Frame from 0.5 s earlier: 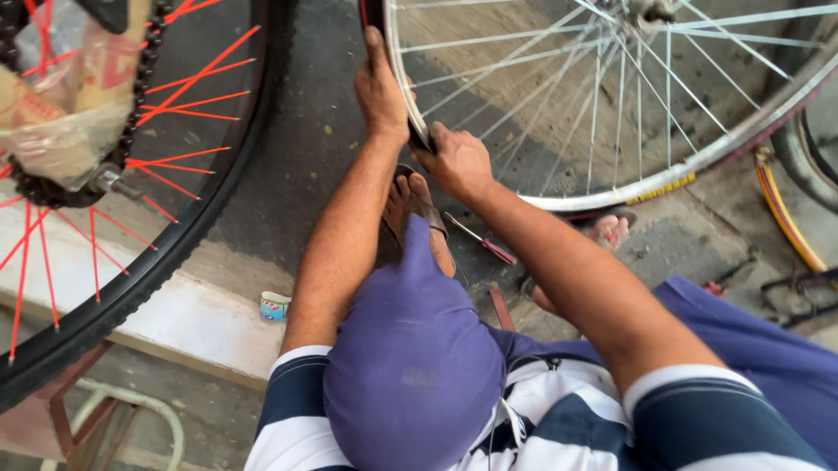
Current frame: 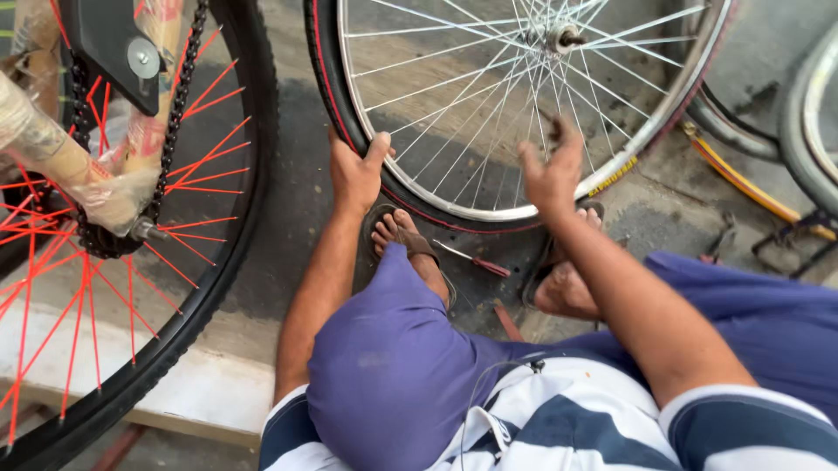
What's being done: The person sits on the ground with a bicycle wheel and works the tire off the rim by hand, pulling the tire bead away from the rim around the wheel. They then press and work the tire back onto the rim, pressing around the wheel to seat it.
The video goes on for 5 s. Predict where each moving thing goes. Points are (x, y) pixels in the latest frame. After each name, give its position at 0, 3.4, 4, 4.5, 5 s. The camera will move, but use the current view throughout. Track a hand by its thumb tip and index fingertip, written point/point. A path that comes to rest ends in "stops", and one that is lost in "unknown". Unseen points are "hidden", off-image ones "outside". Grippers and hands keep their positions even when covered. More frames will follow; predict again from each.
bicycle wheel with silver spokes and red-striped black tire: (543, 46) (711, 175) (699, 225) (767, 283) outside
left hand: (384, 135)/(359, 119) (674, 189)/(660, 156) (630, 301)/(599, 268) (686, 285)/(678, 271) (704, 281)/(676, 257)
right hand: (522, 142)/(561, 111) (632, 247)/(630, 243) (712, 294)/(714, 288) (795, 301)/(808, 280) (568, 235)/(562, 216)

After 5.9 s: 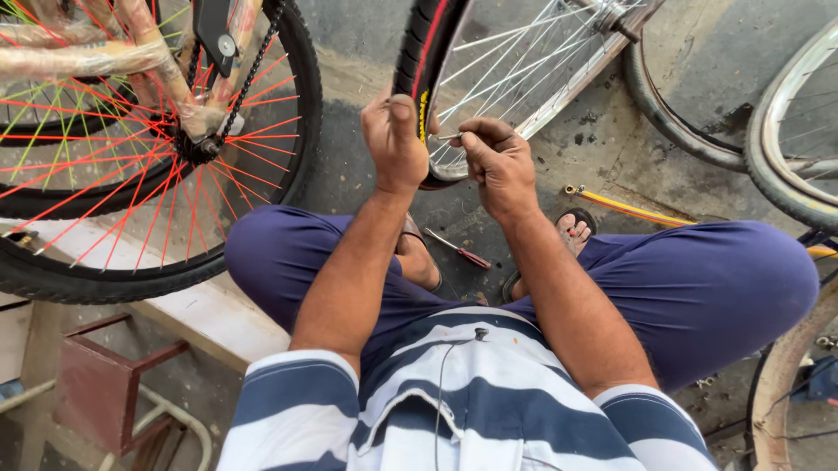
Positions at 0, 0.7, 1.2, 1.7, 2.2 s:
bicycle wheel with silver spokes and red-striped black tire: (524, 46) (513, 59) (512, 60) (532, 39) outside
left hand: (402, 113)/(428, 115) (387, 134)/(424, 128) (392, 142)/(425, 137) (407, 136)/(425, 110) (401, 90)/(432, 93)
right hand: (467, 137)/(464, 127) (450, 140)/(443, 135) (430, 144)/(429, 149) (436, 147)/(433, 149) (435, 129)/(432, 127)

